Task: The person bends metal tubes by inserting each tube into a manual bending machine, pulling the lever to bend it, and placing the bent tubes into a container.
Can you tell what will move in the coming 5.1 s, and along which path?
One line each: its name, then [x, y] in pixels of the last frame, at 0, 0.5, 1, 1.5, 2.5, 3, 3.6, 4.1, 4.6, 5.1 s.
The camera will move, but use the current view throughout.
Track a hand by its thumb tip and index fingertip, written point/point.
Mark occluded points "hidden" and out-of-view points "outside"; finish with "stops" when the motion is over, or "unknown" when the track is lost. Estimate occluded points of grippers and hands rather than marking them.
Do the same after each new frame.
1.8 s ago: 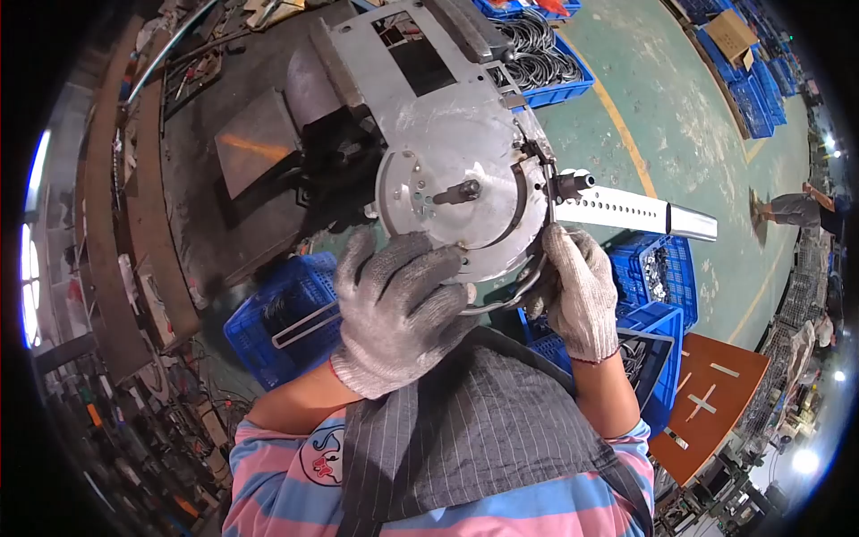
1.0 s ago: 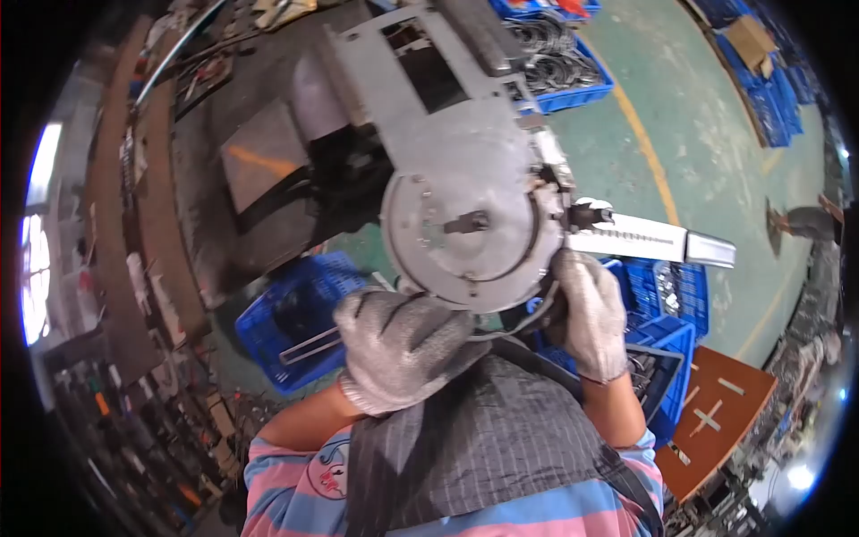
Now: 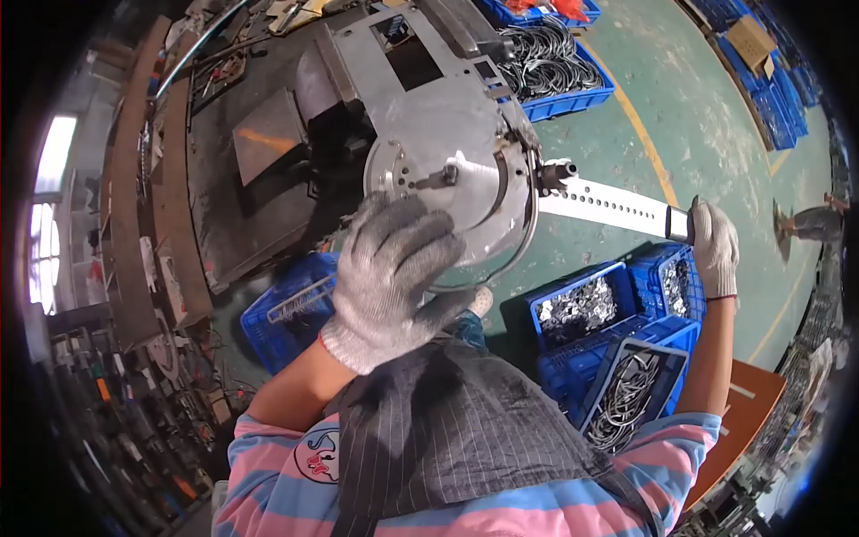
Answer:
perforated metal bender lever: [631, 211] [613, 278] [496, 365] [594, 299] [632, 203] stops
curved metal tube: [510, 266] [486, 273] [446, 293] [466, 269] [440, 341] [499, 381] [165, 327] [192, 320] [200, 281] [197, 271]
left hand: [459, 297]/[458, 242] [454, 288]/[452, 234] [395, 283]/[417, 249] [424, 281]/[427, 261] [396, 352]/[360, 306] [379, 390]/[368, 361] [191, 351]/[194, 298] [226, 329]/[217, 287] [210, 294]/[205, 257] [214, 292]/[195, 258]
right hand: [696, 213]/[697, 207] [670, 330]/[663, 334] [468, 453]/[503, 455] [631, 387]/[644, 375] [559, 272]/[519, 271] [584, 243]/[545, 240] [179, 426]/[182, 389] [161, 395]/[162, 357] [143, 319]/[141, 280] [147, 308]/[144, 271]

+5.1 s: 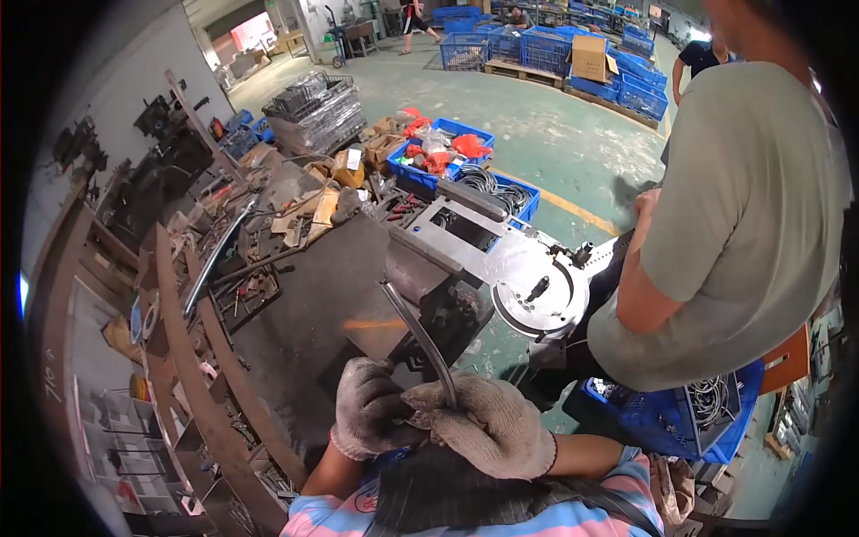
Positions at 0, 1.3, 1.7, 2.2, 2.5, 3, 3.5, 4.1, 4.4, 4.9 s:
perforated metal bender lever: [604, 254] [604, 254] [604, 254] [604, 254] [616, 257] [627, 282] [614, 372] [615, 238] [609, 249] [620, 242]
curved metal tube: [448, 389] [597, 331] [587, 323] [588, 322] [587, 321] [584, 316] [575, 316] [582, 294] [376, 368] [333, 370]
left hand: [426, 431]/[412, 401] [605, 367]/[610, 346] [588, 348]/[588, 334] [588, 337]/[583, 319] [588, 331]/[581, 315] [586, 334]/[582, 324] [575, 354]/[576, 335] [595, 338]/[587, 325] [422, 373]/[411, 366] [337, 385]/[322, 376]
right hand: [437, 419]/[416, 394] [609, 318]/[599, 291] [597, 303]/[587, 281] [604, 291]/[595, 265] [652, 215]/[650, 212] [666, 256]/[669, 263] [645, 434]/[661, 416] [650, 222]/[640, 208] [651, 219]/[645, 208] [674, 319]/[671, 302]

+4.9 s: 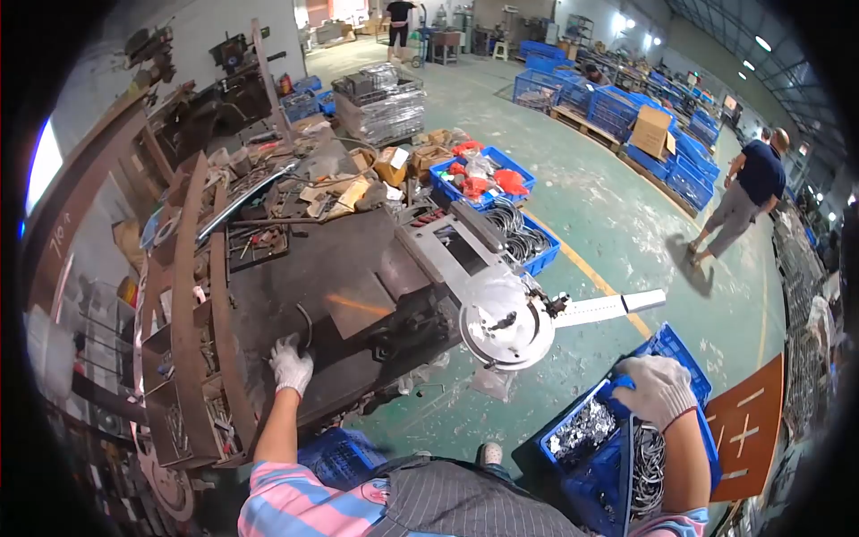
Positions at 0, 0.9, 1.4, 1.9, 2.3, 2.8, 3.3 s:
curved metal tube: [307, 336] hidden hidden [327, 352] stops
curved metal tube: hidden hidden hidden [694, 418] [634, 351] [579, 359] [556, 354]
left hand: [306, 349]/[296, 336] [535, 346]/[526, 327] [596, 437]/[605, 430] [615, 438]/[623, 428] [603, 429]/[614, 398] [519, 419]/[535, 396] [536, 390]/[542, 373]
right hand: [625, 391]/[628, 374] [656, 453]/[656, 436] [655, 471]/[657, 465] [693, 436]/[693, 430] [620, 391]/[606, 381] [581, 346]/[562, 352] [560, 333]/[550, 351]

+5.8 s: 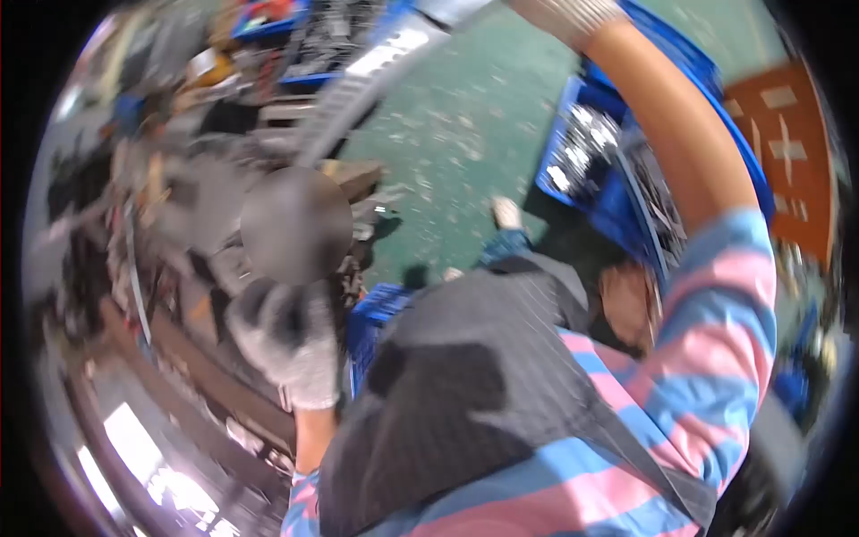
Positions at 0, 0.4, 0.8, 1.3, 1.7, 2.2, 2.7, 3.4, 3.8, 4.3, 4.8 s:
perforated metal bender lever: [380, 60] [368, 66] [368, 66] [368, 66] [368, 66] [436, 51] [416, 342] [429, 20] [440, 22] [384, 52] [384, 52]
curved metal tube: hidden hidden [258, 424] [302, 275] [274, 285] [268, 284] [277, 328] [269, 259] [207, 387] [227, 337] hidden
left hand: [312, 287]/[298, 281] [202, 423]/[210, 430] [321, 405]/[270, 358] [351, 320]/[319, 293] [320, 301]/[292, 301] [316, 299]/[287, 305] [319, 335]/[278, 322] [316, 323]/[298, 298] [235, 374]/[229, 373] [240, 342]/[234, 342] [280, 374]/[278, 373]
right hand: outside [465, 43]/outside [307, 281]/[315, 291] [291, 208]/[306, 227] [291, 212]/[332, 208] outside [506, 411]/[528, 396] outside outside [563, 296]/[574, 276] [669, 220]/[668, 206]

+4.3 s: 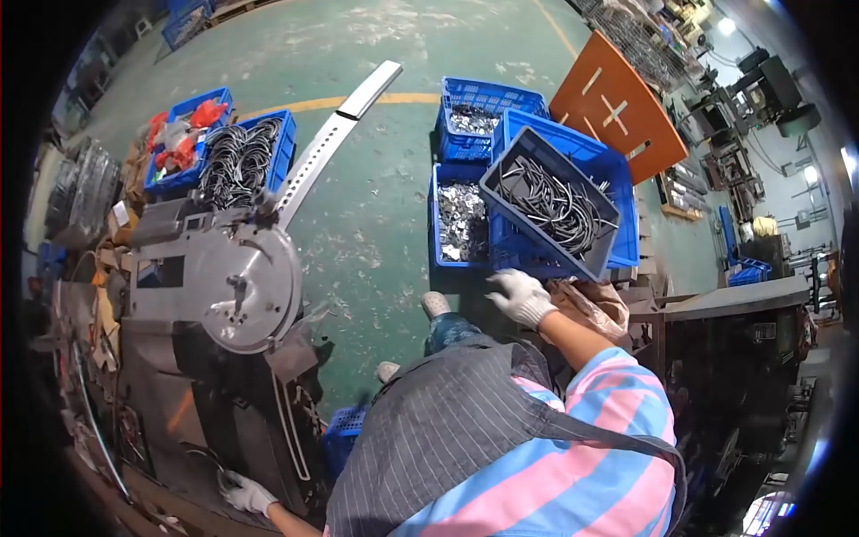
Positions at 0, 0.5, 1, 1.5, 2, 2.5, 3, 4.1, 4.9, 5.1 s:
perforated metal bender lever: [326, 141] [326, 141] [326, 141] [326, 141] [326, 141] [326, 141] [326, 141] [404, 294] [321, 163] [321, 160]
curved metal tube: hidden hidden [567, 179] [486, 319] [415, 322] [326, 267] [305, 267] hidden [304, 287] [308, 298]
left hand: [226, 472]/[219, 476] [279, 492]/[277, 495] [350, 471]/[347, 470] [481, 341]/[457, 302] [422, 386]/[404, 369] [342, 303]/[325, 300] [314, 295]/[297, 294] [324, 316]/[297, 295] [314, 305]/[298, 300] [327, 314]/[309, 311]
right hand: [492, 295]/[492, 279] [541, 213]/[535, 205] [577, 187]/[575, 183] [510, 291]/[484, 292] [418, 265]/[389, 249] [291, 230]/[315, 258] [297, 220]/[310, 231] [499, 318]/[516, 307] [379, 83]/[377, 82] [383, 85]/[369, 65]

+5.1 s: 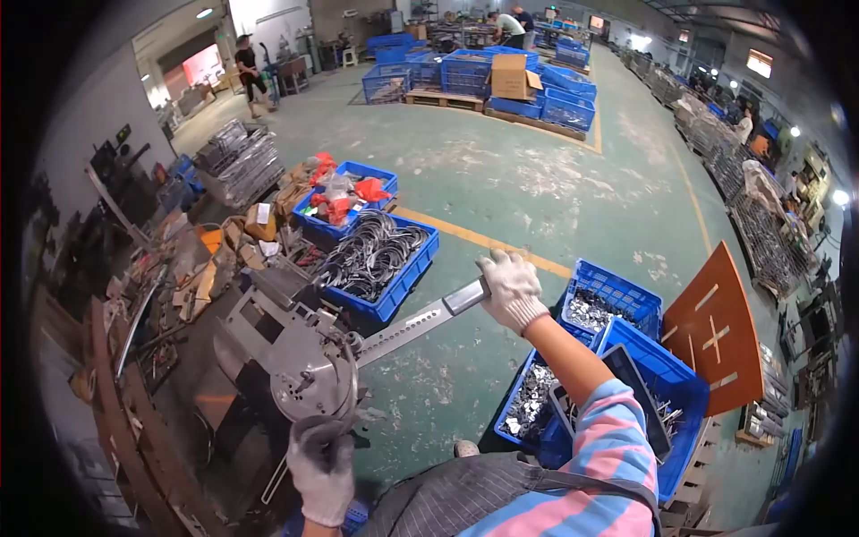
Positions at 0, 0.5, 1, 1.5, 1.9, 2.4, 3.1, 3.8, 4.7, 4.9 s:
perforated metal bender lever: [419, 324] [425, 320] [425, 320] [425, 320] [425, 320] [449, 351] [463, 368] [421, 316] [415, 321] [415, 321]
curved metal tube: [342, 426] [363, 418] [367, 414] [358, 403] [359, 401] [355, 409] [330, 412] [193, 457] [203, 475] [203, 475]
left hand: [348, 441]/[338, 433] [376, 441]/[356, 426] [356, 456]/[341, 442] [355, 428]/[340, 417] [355, 428]/[342, 420] [351, 424]/[336, 409] [341, 429]/[335, 417] [202, 471]/[196, 467] [212, 474]/[207, 468] unknown
right hand: [489, 287]/[485, 265] [383, 414]/[371, 396] [359, 383]/[360, 403] [351, 370]/[362, 383] [442, 288]/[441, 286] [494, 333]/[505, 334] [539, 383]/[536, 371] [454, 314]/[451, 276] [436, 329]/[433, 304] unknown

